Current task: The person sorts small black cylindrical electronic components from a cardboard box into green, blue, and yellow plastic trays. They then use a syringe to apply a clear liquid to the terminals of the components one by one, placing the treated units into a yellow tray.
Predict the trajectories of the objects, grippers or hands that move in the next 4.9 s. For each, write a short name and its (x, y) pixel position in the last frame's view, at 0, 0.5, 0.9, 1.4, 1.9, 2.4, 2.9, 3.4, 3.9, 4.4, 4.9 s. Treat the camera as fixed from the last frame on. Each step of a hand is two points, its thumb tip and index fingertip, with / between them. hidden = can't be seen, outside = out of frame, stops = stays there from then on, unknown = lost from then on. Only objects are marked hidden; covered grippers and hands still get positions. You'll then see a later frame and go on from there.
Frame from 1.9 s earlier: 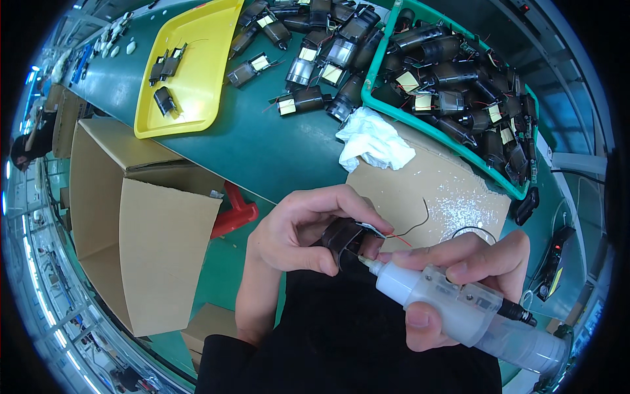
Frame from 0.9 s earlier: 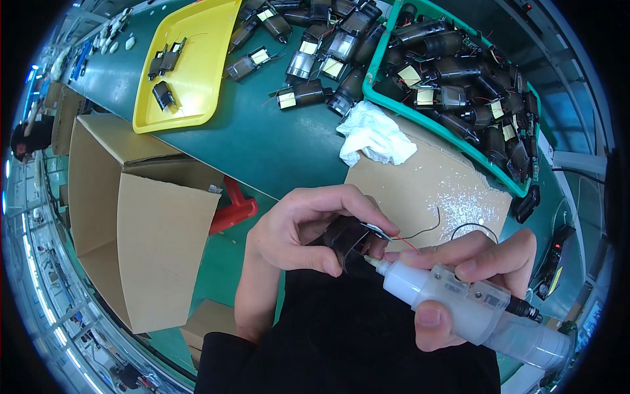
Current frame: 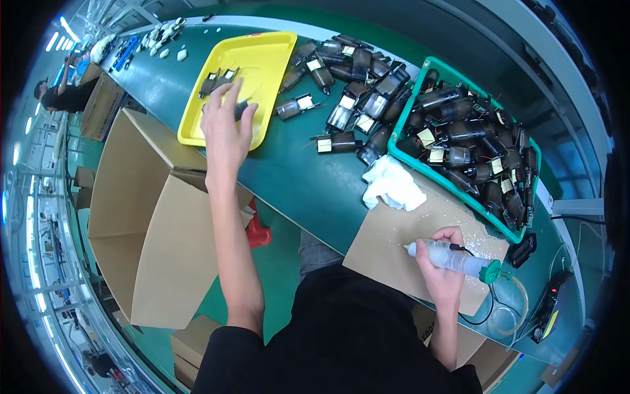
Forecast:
large glue syringe: (453, 259) (478, 278) (495, 287) (487, 289) (483, 291) (480, 295) (480, 299) (482, 303) (480, 305) (481, 307) (470, 280)
black wired component: (239, 109) (239, 89) stops
black wired component: (293, 107) (318, 114) (414, 203) (407, 212) (404, 215) (400, 220) (398, 223) (395, 229) (392, 233) (394, 234) (288, 131)
left hand: (257, 107)/(249, 83) (342, 124)/(334, 107) (399, 201)/(426, 184) (387, 229)/(423, 198) (383, 239)/(419, 203) (375, 249)/(413, 206) (371, 255)/(413, 210) (366, 266)/(414, 218) (370, 268)/(412, 224) (373, 270)/(414, 226) (299, 142)/(298, 107)
right hand: (420, 244)/(437, 239) (439, 250)/(464, 242) (446, 265)/(491, 242) (441, 271)/(481, 247) (432, 273)/(479, 249) (418, 284)/(474, 252) (415, 287)/(471, 256) (421, 289)/(478, 261) (426, 291)/(478, 264) (419, 299)/(478, 266) (425, 260)/(454, 246)

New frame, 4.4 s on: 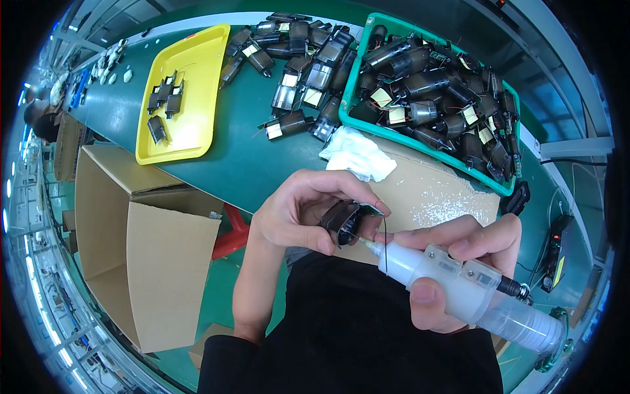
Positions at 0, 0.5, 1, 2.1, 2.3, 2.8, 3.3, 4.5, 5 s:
large glue syringe: (469, 295) (457, 252) (463, 224) (491, 280) (482, 284) (476, 278) stops
black wired component: (344, 222) (213, 130) (166, 123) stops
black wired component: (285, 125) (285, 125) hidden (352, 195) (356, 206) (359, 204) (366, 207) (365, 211) (366, 212)
left hand: (330, 266)/(374, 204) (238, 137)/(230, 101) (291, 137)/(303, 111) (320, 173)/(393, 176) (331, 174)/(398, 180) (333, 193)/(388, 185) (340, 209)/(392, 192) (346, 217)/(390, 199) (346, 219)/(390, 201)
right hand: (390, 292)/(458, 244) (400, 238)/(432, 215) (419, 207)/(440, 199) (420, 271)/(483, 224) (424, 282)/(480, 227) (427, 265)/(475, 221) (422, 264)/(471, 221) (405, 267)/(464, 222) (422, 267)/(472, 220)

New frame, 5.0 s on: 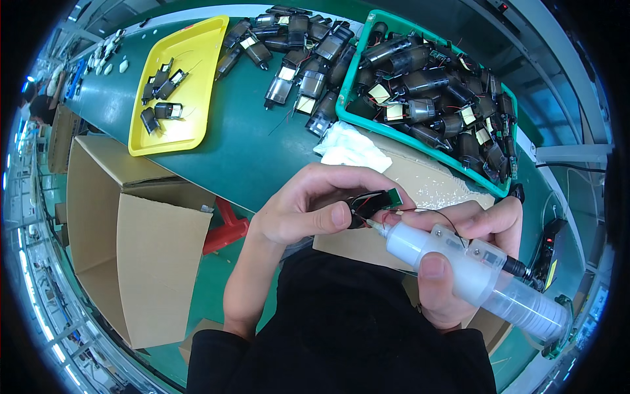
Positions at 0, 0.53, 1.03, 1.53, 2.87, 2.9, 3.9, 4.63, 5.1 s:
black wired component: (368, 208) (366, 212) (365, 212) (291, 150) (182, 80) stops
black wired component: (281, 86) (281, 86) (281, 86) (281, 86) (366, 194) (365, 195) (364, 204) (361, 212) (359, 215)
left hand: (346, 215)/(389, 198) (346, 218)/(391, 200) (341, 221)/(390, 204) (317, 154)/(331, 126) (333, 187)/(397, 166) (333, 191)/(396, 171) (350, 224)/(396, 185) (346, 238)/(393, 196) (334, 236)/(397, 203)
right hand: (425, 267)/(473, 221) (424, 269)/(472, 222) (427, 272)/(472, 223) (413, 262)/(464, 224) (409, 273)/(483, 224) (412, 272)/(481, 222) (408, 271)/(470, 224) (394, 279)/(465, 226) (404, 277)/(470, 233)

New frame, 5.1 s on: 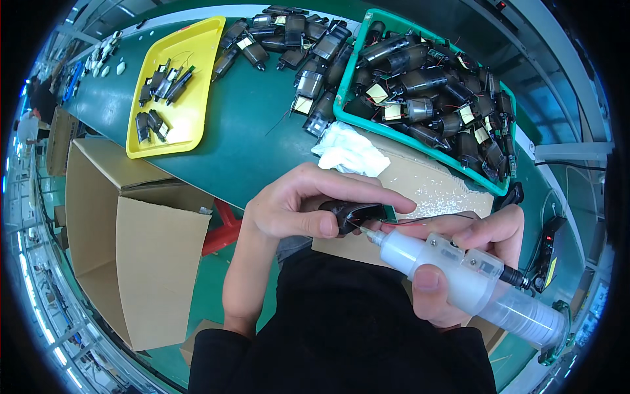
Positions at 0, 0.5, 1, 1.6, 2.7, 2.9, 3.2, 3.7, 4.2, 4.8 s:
large glue syringe: (472, 286) (472, 287) (474, 288) (434, 218) (487, 254) (489, 271) (481, 274) (475, 281) (467, 281) (468, 284)
black wired component: (354, 216) (350, 218) (352, 219) (182, 85) (193, 80) stops
black wired component: (307, 91) (307, 91) (307, 91) (307, 91) (332, 148) (364, 188) (369, 197) (359, 204) (352, 204) (350, 207)
left hand: (330, 238)/(393, 203) (333, 248)/(390, 205) (334, 248)/(390, 204) (200, 79)/(193, 60) (316, 132)/(356, 104) (350, 186)/(387, 164) (355, 217)/(389, 183) (344, 245)/(390, 189) (341, 251)/(385, 190) (340, 255)/(384, 193)
right hand: (400, 277)/(466, 232) (395, 284)/(461, 232) (397, 285)/(463, 235) (382, 215)/(410, 203) (437, 222)/(480, 203) (425, 247)/(481, 213) (412, 249)/(471, 216) (407, 262)/(466, 220) (388, 267)/(454, 223) (390, 270)/(455, 228)

